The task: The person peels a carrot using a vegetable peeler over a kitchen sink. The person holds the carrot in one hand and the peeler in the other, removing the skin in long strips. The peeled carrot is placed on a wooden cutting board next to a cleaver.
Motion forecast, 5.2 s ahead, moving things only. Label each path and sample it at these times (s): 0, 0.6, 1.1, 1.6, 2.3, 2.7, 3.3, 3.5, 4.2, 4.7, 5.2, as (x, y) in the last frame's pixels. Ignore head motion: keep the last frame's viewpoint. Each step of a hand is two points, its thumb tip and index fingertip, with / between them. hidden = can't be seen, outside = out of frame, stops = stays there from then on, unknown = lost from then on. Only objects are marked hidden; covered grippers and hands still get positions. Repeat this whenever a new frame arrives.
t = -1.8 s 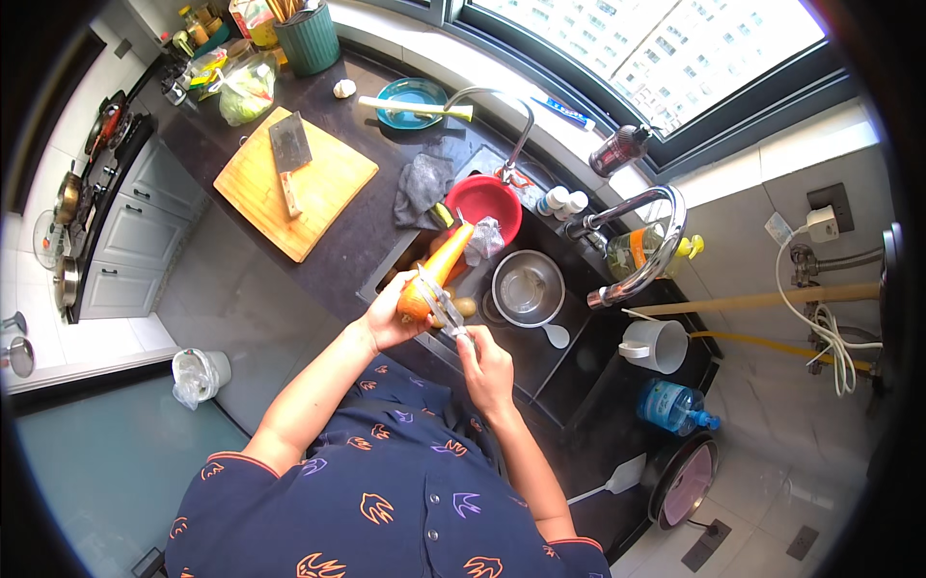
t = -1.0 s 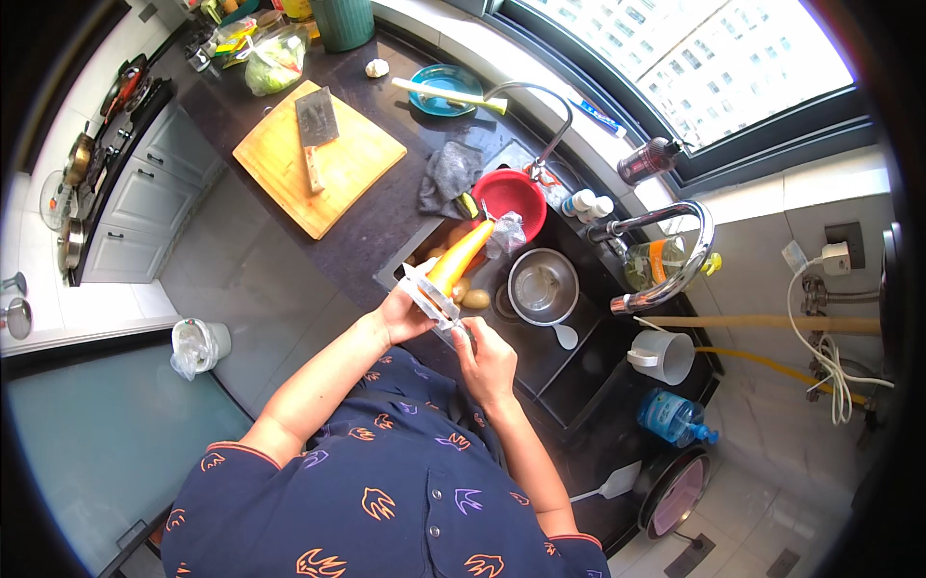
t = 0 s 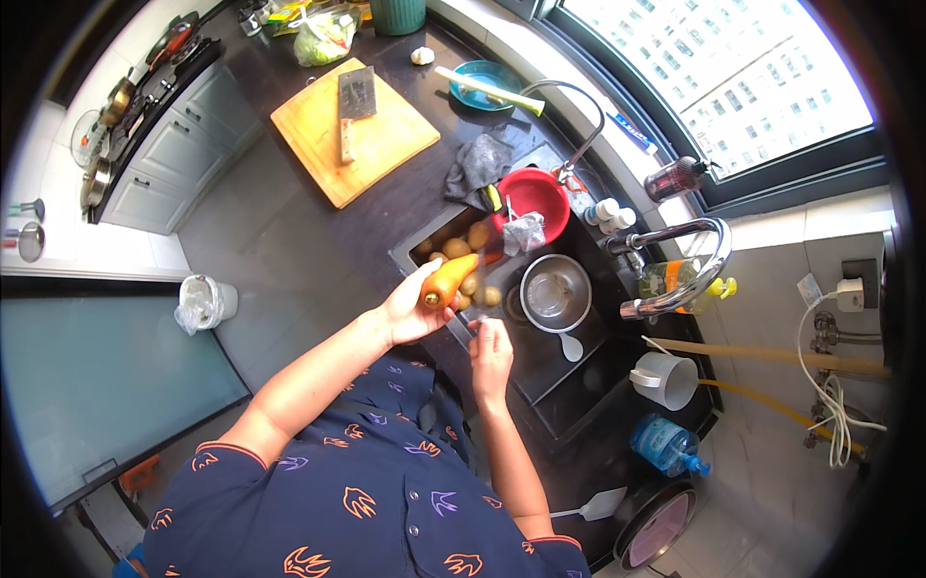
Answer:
large orange carrot: (447, 279) (418, 226) (384, 183) (374, 186) (340, 183) (340, 170) (358, 169) (356, 164) (370, 161) stops
metal vegetable peeler: (479, 293) (397, 248) (367, 201) (360, 197) (411, 180) (418, 206) (397, 180) (420, 186) (341, 184) stops
left hand: (436, 256)/(465, 270) (390, 217)/(413, 237) (370, 173)/(380, 196) (349, 170)/(369, 194) (328, 169)/(346, 186) (323, 160)/(347, 169) (342, 167)/(363, 167) (337, 160)/(359, 173) (347, 157)/(365, 175) stops
right hand: (483, 320)/(471, 328) (407, 280)/(418, 279) (364, 224)/(379, 231) (356, 219)/(369, 233) (408, 199)/(413, 220) (397, 198)/(405, 205) (366, 181)/(382, 183) (386, 186)/(402, 189) (343, 206)/(356, 208) (345, 199)/(359, 203) (335, 199)/(354, 211)

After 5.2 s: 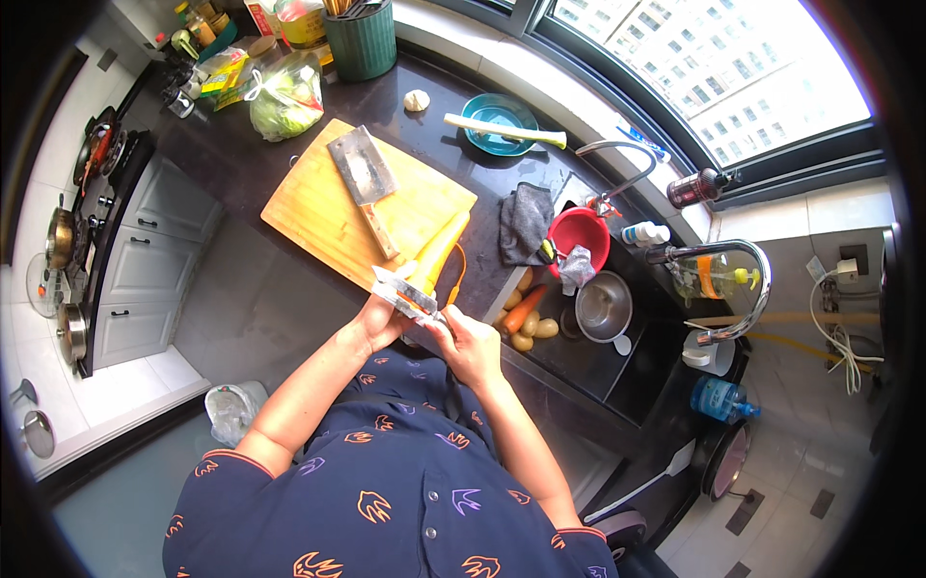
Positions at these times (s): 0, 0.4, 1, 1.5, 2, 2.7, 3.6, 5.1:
large orange carrot: (433, 259) (427, 263) (413, 286) (419, 270) (413, 270) (429, 259) (422, 282) (406, 275)
metal vegetable peeler: (411, 298) (413, 292) (471, 253) (467, 262) (487, 269) (407, 292) (464, 271) (474, 264)
left hand: (404, 263)/(429, 273) (391, 265)/(419, 273) (392, 279)/(420, 293) (399, 266)/(422, 275) (389, 268)/(419, 281) (392, 265)/(419, 274) (403, 278)/(424, 274) (384, 272)/(416, 282)
right hand: (424, 323)/(446, 326) (426, 318)/(442, 320) (480, 273)/(487, 289) (429, 275)/(445, 261) (447, 286)/(464, 277) (432, 318)/(439, 312) (431, 282)/(445, 277) (473, 295)/(480, 302)

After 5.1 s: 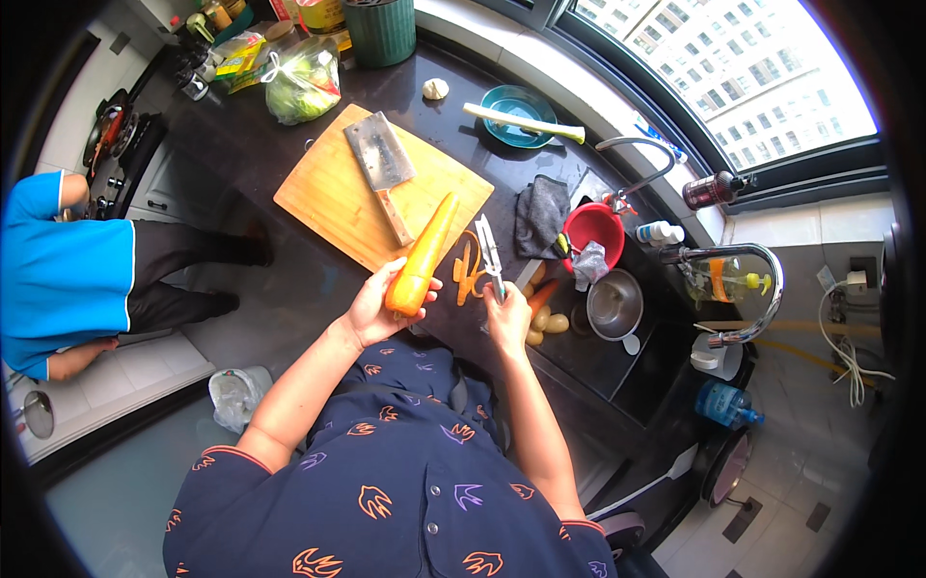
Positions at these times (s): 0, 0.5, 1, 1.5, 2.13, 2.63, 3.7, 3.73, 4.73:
large orange carrot: (421, 262) (438, 250) (436, 249) (425, 268) (445, 251) (437, 282) (430, 257) (428, 258) (431, 287)
metal vegetable peeler: (489, 254) (420, 290) (425, 276) (512, 232) (430, 287) (474, 243) (491, 236) (493, 234) (482, 235)
left hand: (399, 258)/(431, 270) (411, 246)/(443, 262) (409, 249)/(439, 259) (403, 260)/(432, 275) (419, 246)/(449, 260) (420, 265)/(448, 278) (412, 250)/(440, 263) (411, 250)/(439, 263) (415, 271)/(443, 284)
right hand: (486, 286)/(493, 293) (442, 318)/(455, 314) (440, 302)/(462, 306) (502, 261)/(505, 269) (452, 316)/(464, 316) (484, 269)/(490, 282) (490, 265)/(496, 268) stops

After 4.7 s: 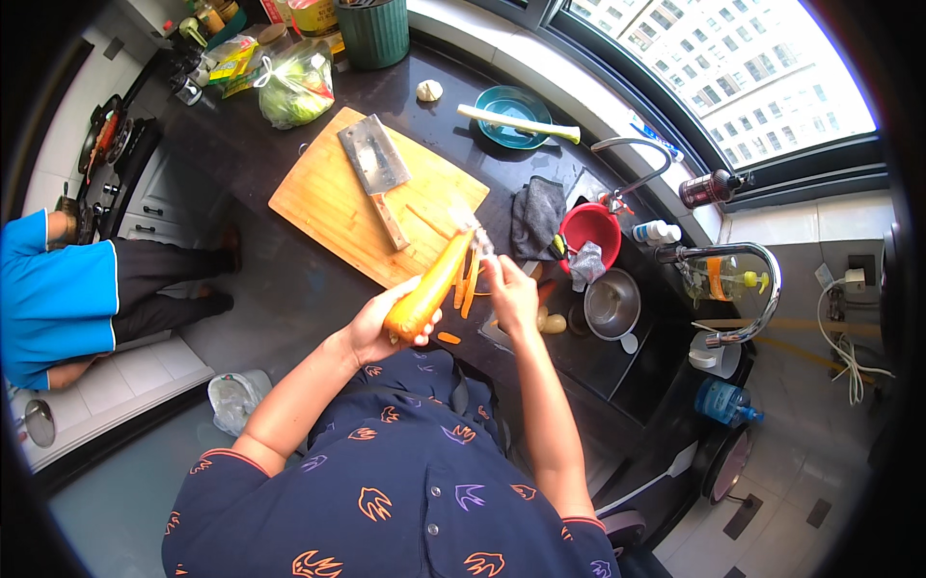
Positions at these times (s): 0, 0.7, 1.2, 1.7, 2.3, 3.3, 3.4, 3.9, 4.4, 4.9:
large orange carrot: (427, 292) (431, 279) (419, 267) (426, 256) (423, 273) (434, 254) (433, 253) (432, 280) (435, 268) (417, 287)
metal vegetable peeler: (477, 238) (487, 263) (497, 240) (414, 288) (497, 240) (420, 293) (419, 292) (492, 233) (434, 256) (500, 243)
left hand: (410, 276)/(439, 289) (416, 271)/(439, 269) (402, 251)/(433, 264) (410, 249)/(438, 262) (407, 263)/(436, 275) (407, 253)/(439, 255) (411, 252)/(441, 254) (410, 269)/(440, 271) (414, 259)/(442, 266) (397, 276)/(426, 278)
right hand: (482, 264)/(490, 277) (456, 284)/(465, 281) (487, 277)/(498, 279) (436, 309)/(459, 313) (484, 265)/(485, 273) (443, 319)/(462, 316) (440, 318)/(461, 318) (501, 253)/(505, 268) (456, 285)/(465, 286) (513, 262)/(515, 278)

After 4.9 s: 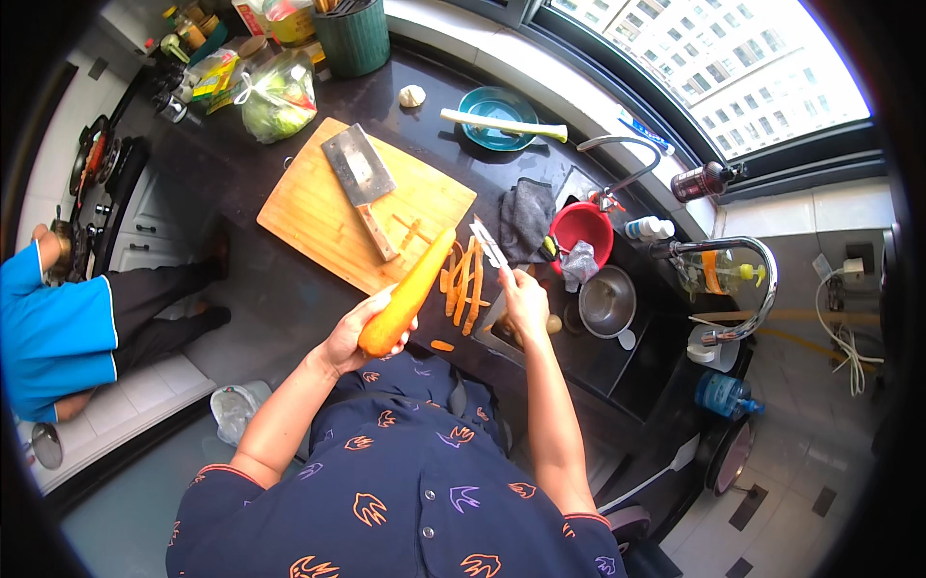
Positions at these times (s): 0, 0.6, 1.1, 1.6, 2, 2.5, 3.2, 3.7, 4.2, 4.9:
large orange carrot: (405, 299) (424, 262) (415, 286) (420, 280) (409, 282) (411, 268) (414, 304) (415, 287) (405, 288) (410, 299)
metal vegetable peeler: (489, 247) (410, 294) (441, 257) (455, 263) (485, 247) (405, 306) (478, 252) (470, 267) (434, 286) (444, 266)
left hand: (384, 290)/(414, 289) (401, 253)/(430, 261) (401, 269)/(430, 278) (402, 272)/(430, 277) (394, 269)/(423, 280) (392, 260)/(423, 266) (394, 286)/(423, 303) (397, 281)/(423, 288) (387, 270)/(417, 280) (397, 282)/(425, 297)
right hand: (503, 266)/(505, 282) (434, 321)/(453, 327) (463, 286)/(472, 298) (437, 290)/(445, 281) (476, 280)/(485, 282) (430, 330)/(447, 327) (487, 269)/(492, 281) (437, 291)/(449, 280) (444, 319)/(457, 309) (469, 300)/(474, 309)

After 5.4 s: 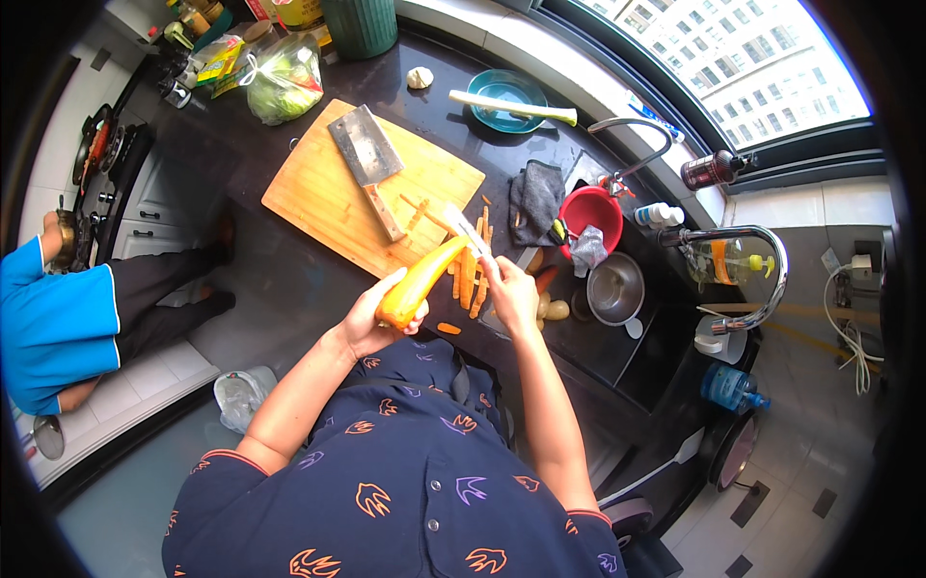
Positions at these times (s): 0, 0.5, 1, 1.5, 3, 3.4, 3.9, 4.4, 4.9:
large orange carrot: (415, 285) (419, 280) (406, 268) (406, 283) (406, 279) (402, 278) (400, 288) (412, 289) (411, 294)
metal vegetable peeler: (470, 238) (468, 246) (489, 229) (460, 228) (503, 247) (503, 231) (479, 238) (477, 247) (478, 247)
left hand: (399, 268)/(429, 287) (403, 266)/(431, 269) (388, 264)/(416, 264) (394, 278)/(418, 261) (408, 319)/(410, 282) (406, 309)/(408, 279) (402, 276)/(410, 267) (443, 259)/(453, 258) (440, 279)/(453, 269)
right hand: (485, 258)/(492, 274) (441, 263)/(452, 255) (483, 266)/(495, 260) (479, 259)/(491, 255) (483, 264)/(485, 257) (477, 247)/(481, 251) (483, 273)/(490, 262) (483, 288)/(489, 277) (491, 281)/(493, 277)

